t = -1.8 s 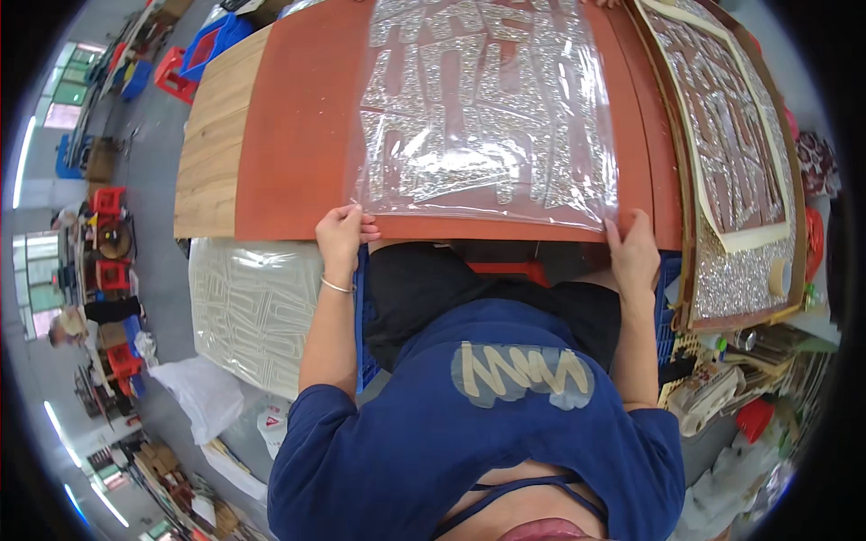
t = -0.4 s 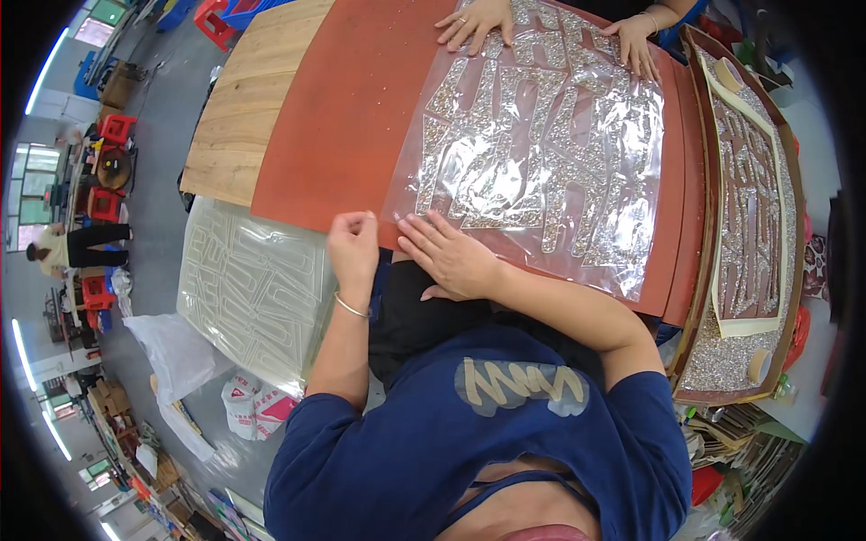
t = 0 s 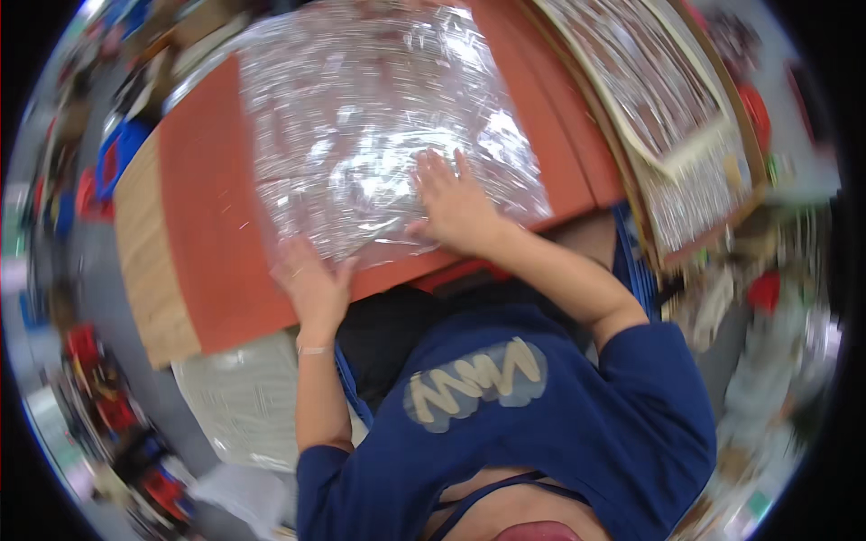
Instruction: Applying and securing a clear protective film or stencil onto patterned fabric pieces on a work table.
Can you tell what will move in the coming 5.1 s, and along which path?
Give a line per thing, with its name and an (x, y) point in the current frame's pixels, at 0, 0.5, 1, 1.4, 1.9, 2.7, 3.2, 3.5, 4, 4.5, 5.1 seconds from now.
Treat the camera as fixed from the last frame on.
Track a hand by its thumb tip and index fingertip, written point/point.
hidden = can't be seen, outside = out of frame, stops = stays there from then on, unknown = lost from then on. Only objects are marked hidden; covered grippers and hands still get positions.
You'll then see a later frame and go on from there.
narrow clear film strip: hidden hidden hidden hidden (509, 223) (517, 267) (522, 306) (434, 297) (291, 215) (275, 182) (249, 173)
left hand: (346, 259)/(301, 237) (306, 276)/(251, 276) (296, 268)/(247, 270) (384, 314)/(372, 289) (491, 230)/(489, 220) (499, 275)/(500, 263) (447, 263)/(443, 248) (334, 303)/(324, 289) (252, 306)/(252, 290) (244, 263)/(256, 253) (263, 245)/(266, 241)
right hand: (411, 220)/(417, 171) (593, 287)/(614, 277) (565, 264)/(587, 245) (538, 206)/(532, 194) (531, 210)/(529, 205) (584, 259)/(580, 253) (623, 334)/(600, 315) (591, 228)/(538, 229) (298, 86)/(301, 99) (256, 88)/(266, 88) (259, 211)/(275, 217)

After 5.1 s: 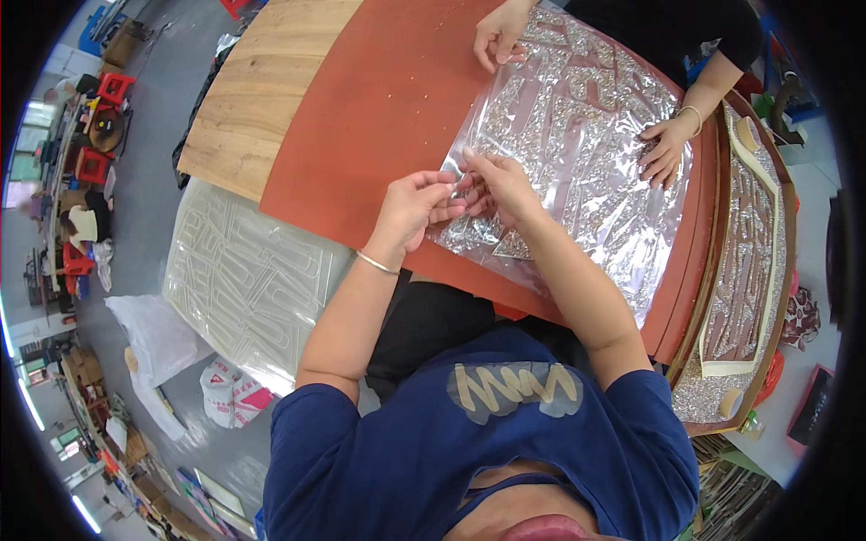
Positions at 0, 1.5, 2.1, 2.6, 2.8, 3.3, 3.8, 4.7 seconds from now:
narrow clear film strip: (492, 119) (484, 128) (466, 159) (468, 161) (470, 162) (467, 161) (465, 149) (465, 162)
left hand: (448, 183)/(448, 180) (457, 168)/(456, 179) (433, 213)/(430, 223) (434, 209)/(427, 221) (434, 211)/(427, 221) (439, 217)/(430, 226) (441, 218)/(430, 225) (424, 238)/(421, 243)
right hand: (471, 154)/(469, 169) (506, 113)/(498, 88) (504, 156)/(491, 143) (502, 156)/(492, 140) (501, 157)/(493, 140) (501, 154)/(492, 140) (482, 136)/(462, 120) (491, 152)/(491, 153)

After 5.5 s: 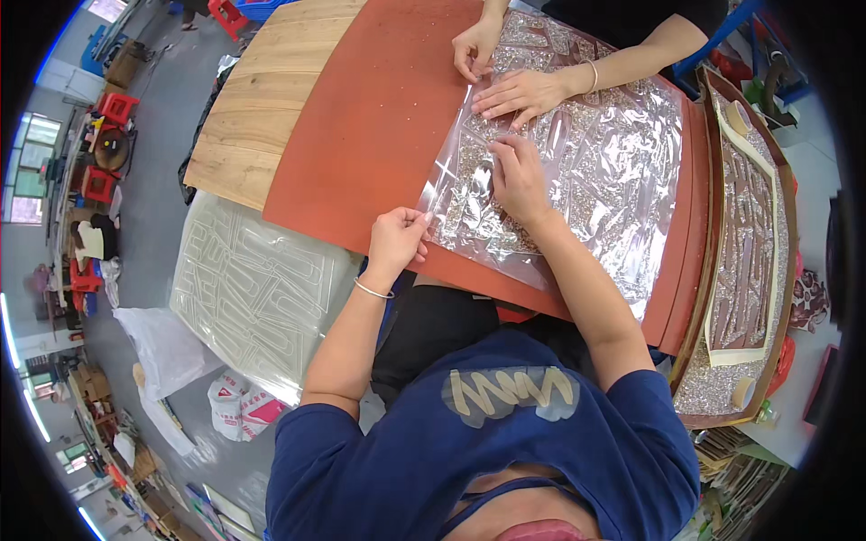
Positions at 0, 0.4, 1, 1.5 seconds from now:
right hand: (499, 162)/(495, 146) (474, 161)/(473, 131) (448, 226)/(445, 187) (464, 153)/(462, 119)

